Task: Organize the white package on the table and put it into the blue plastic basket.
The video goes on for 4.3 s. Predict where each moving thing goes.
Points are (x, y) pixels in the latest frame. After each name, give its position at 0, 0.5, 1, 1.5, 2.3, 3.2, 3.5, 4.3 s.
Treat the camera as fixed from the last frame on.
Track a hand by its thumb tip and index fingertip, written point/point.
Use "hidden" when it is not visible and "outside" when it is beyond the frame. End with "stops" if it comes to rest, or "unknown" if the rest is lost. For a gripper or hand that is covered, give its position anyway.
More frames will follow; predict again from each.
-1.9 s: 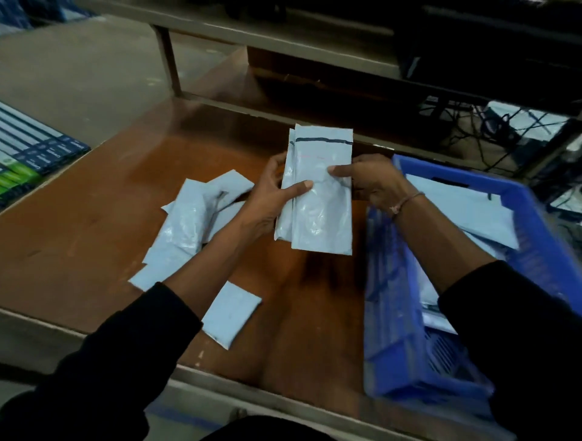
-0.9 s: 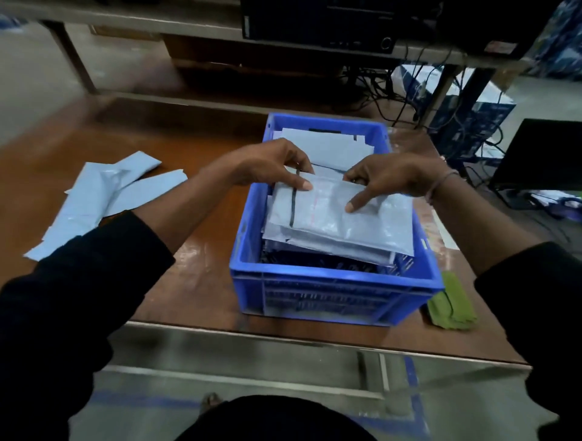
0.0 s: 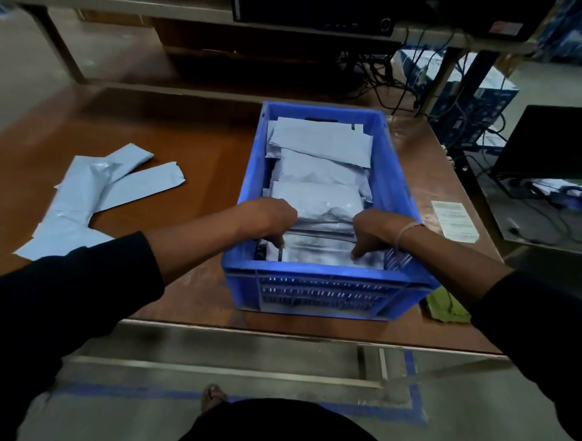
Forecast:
flat white package: (138, 185) (138, 185) (138, 185) (160, 186) (182, 168) (76, 195) (90, 184) (174, 147)
crinkled glossy white package: (78, 194) (78, 194) (78, 194) (78, 194) (78, 194) (89, 191) (117, 143) (168, 142)
left hand: (281, 247)/(268, 232) (302, 236)/(301, 227) (190, 156)/(189, 161) (110, 181)/(111, 176) (122, 144)/(120, 136) (6, 166)/(4, 162) (16, 154)/(17, 154) (147, 146)/(147, 122)
right hand: (351, 259)/(370, 250) (353, 245)/(337, 245) (221, 156)/(223, 156) (156, 175)/(169, 178) (157, 123)/(152, 119) (62, 179)/(109, 163) (112, 130)/(123, 120) (166, 133)/(192, 122)

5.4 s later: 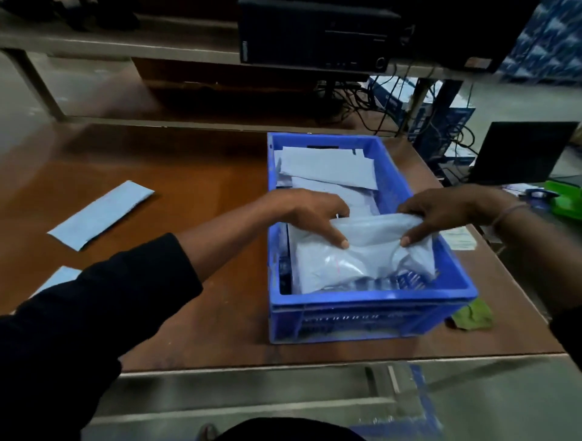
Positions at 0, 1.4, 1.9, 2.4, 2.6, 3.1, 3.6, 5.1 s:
crinkled glossy white package: (366, 250) (342, 279) stops
slim white package: (101, 215) (101, 215) (101, 215) (110, 203) (106, 210) (107, 213) (104, 203) (286, 213)
wide white package with sealed flap: (59, 280) (59, 280) (59, 280) (59, 280) (68, 299) (73, 303) (112, 284) (360, 202)
left hand: (350, 246)/(341, 229) (329, 236)/(341, 230) (161, 214)/(164, 208) (108, 209)/(107, 205) (117, 213)/(100, 199) (116, 201)/(101, 195) (96, 194)/(104, 198) (341, 208)/(341, 192)
right hand: (401, 249)/(402, 236) (379, 248)/(353, 251) (195, 216)/(199, 212) (110, 281)/(125, 266) (104, 299)/(124, 265) (97, 303)/(122, 280) (139, 279)/(153, 274) (382, 203)/(378, 171)

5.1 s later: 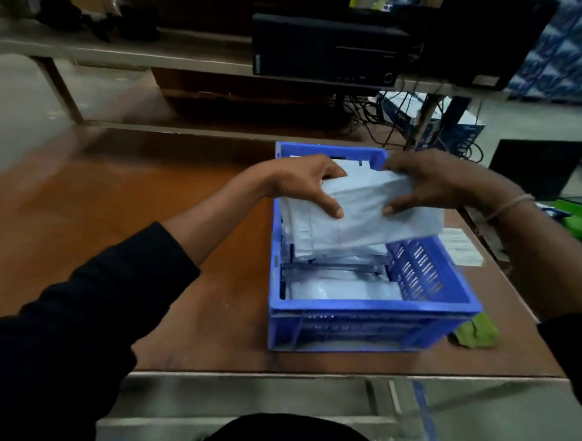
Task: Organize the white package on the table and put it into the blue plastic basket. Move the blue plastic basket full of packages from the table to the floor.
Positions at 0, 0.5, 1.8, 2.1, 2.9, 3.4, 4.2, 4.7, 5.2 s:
wide white package with sealed flap: (364, 211) (371, 287) outside stops
blue plastic basket: (356, 250) (356, 250) (342, 248) (343, 257) (464, 324) outside outside outside outside
left hand: (344, 215)/(345, 201) (339, 291)/(322, 269) (289, 208)/(288, 196) (284, 206)/(288, 188) (397, 229)/(416, 212) outside outside outside outside
right hand: (385, 213)/(382, 181) (381, 285)/(398, 274) (408, 212)/(402, 193) (418, 216)/(413, 202) outside outside outside outside outside

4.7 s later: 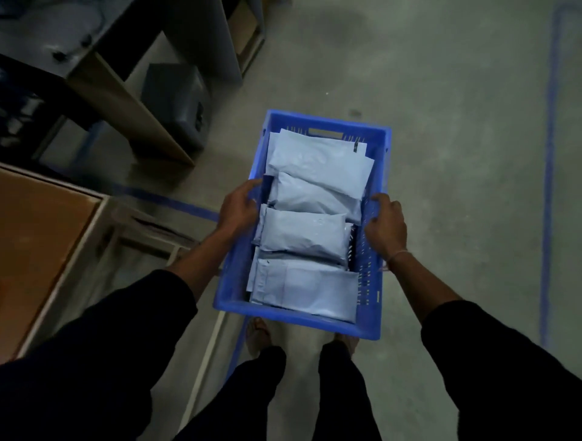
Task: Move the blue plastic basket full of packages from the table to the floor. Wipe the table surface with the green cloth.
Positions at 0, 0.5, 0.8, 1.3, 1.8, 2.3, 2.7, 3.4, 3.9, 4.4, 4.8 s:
blue plastic basket: (309, 225) (315, 245) stops
left hand: (248, 205)/(258, 185) (275, 232)/(286, 220) (282, 235)/(291, 224) (284, 236)/(292, 226) (301, 246)/(304, 230) (270, 266)/(258, 224) outside outside outside outside outside
right hand: (375, 220)/(373, 199) (355, 249)/(358, 239) (349, 251)/(352, 242) (345, 251)/(348, 242) (346, 254)/(349, 238) (317, 236)/(302, 190) (96, 295)/(57, 234) outside outside outside outside

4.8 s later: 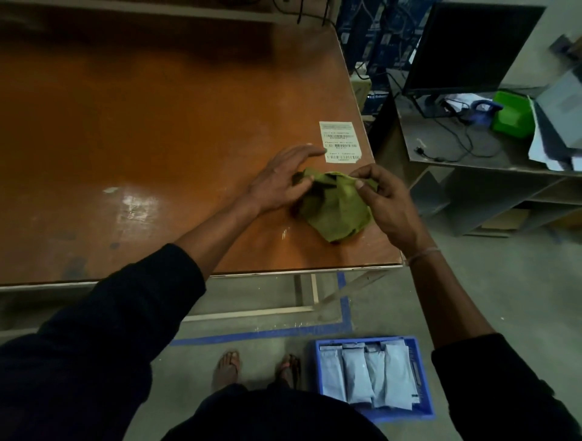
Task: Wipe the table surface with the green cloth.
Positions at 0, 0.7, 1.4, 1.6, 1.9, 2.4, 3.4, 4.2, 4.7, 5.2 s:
green cloth: (335, 206) (317, 169) (310, 187) (306, 204) (305, 207) (348, 213) (305, 130) (294, 107) (281, 134) (253, 180)
left hand: (310, 179)/(320, 153) (284, 124)/(289, 116) (267, 207)/(279, 203) (266, 212)/(277, 212) (242, 177)/(249, 170) (236, 167)/(234, 159) (233, 152)/(227, 145) (232, 151)/(227, 144) (222, 151)/(221, 144) (165, 154)/(163, 144)
right hand: (357, 183)/(352, 182) (383, 105)/(376, 105) (347, 190)/(339, 196) (326, 194)/(327, 198) (279, 210)/(288, 184) (324, 211)/(342, 186) (283, 127)/(295, 111) (273, 107)/(281, 91) (260, 134)/(266, 116) (225, 179)/(240, 154)

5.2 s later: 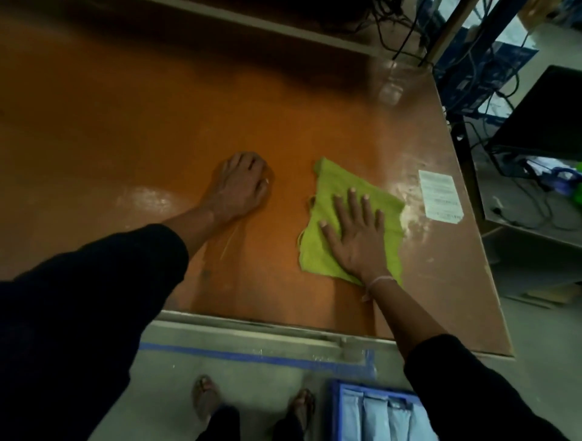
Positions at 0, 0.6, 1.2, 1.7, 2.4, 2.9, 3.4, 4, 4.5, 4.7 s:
green cloth: (351, 225) (346, 262) (345, 188) (320, 148) (291, 112) (286, 122) (258, 144) (233, 198) (191, 263) (216, 238)
left hand: (264, 180)/(261, 168) (254, 178)/(251, 168) (252, 179)/(249, 168) (211, 154)/(204, 147) (212, 153)/(204, 145) (209, 152)/(203, 145) (171, 158)/(169, 148) (135, 164)/(134, 157) (134, 165)/(132, 155) (136, 169)/(135, 156)
right hand: (326, 222)/(342, 195) (319, 251)/(350, 228) (323, 183)/(339, 164) (299, 147)/(306, 127) (269, 112)/(276, 97) (262, 118)/(274, 103) (232, 143)/(243, 121) (204, 202)/(218, 170) (158, 271)/(170, 226) (186, 242)/(203, 204)

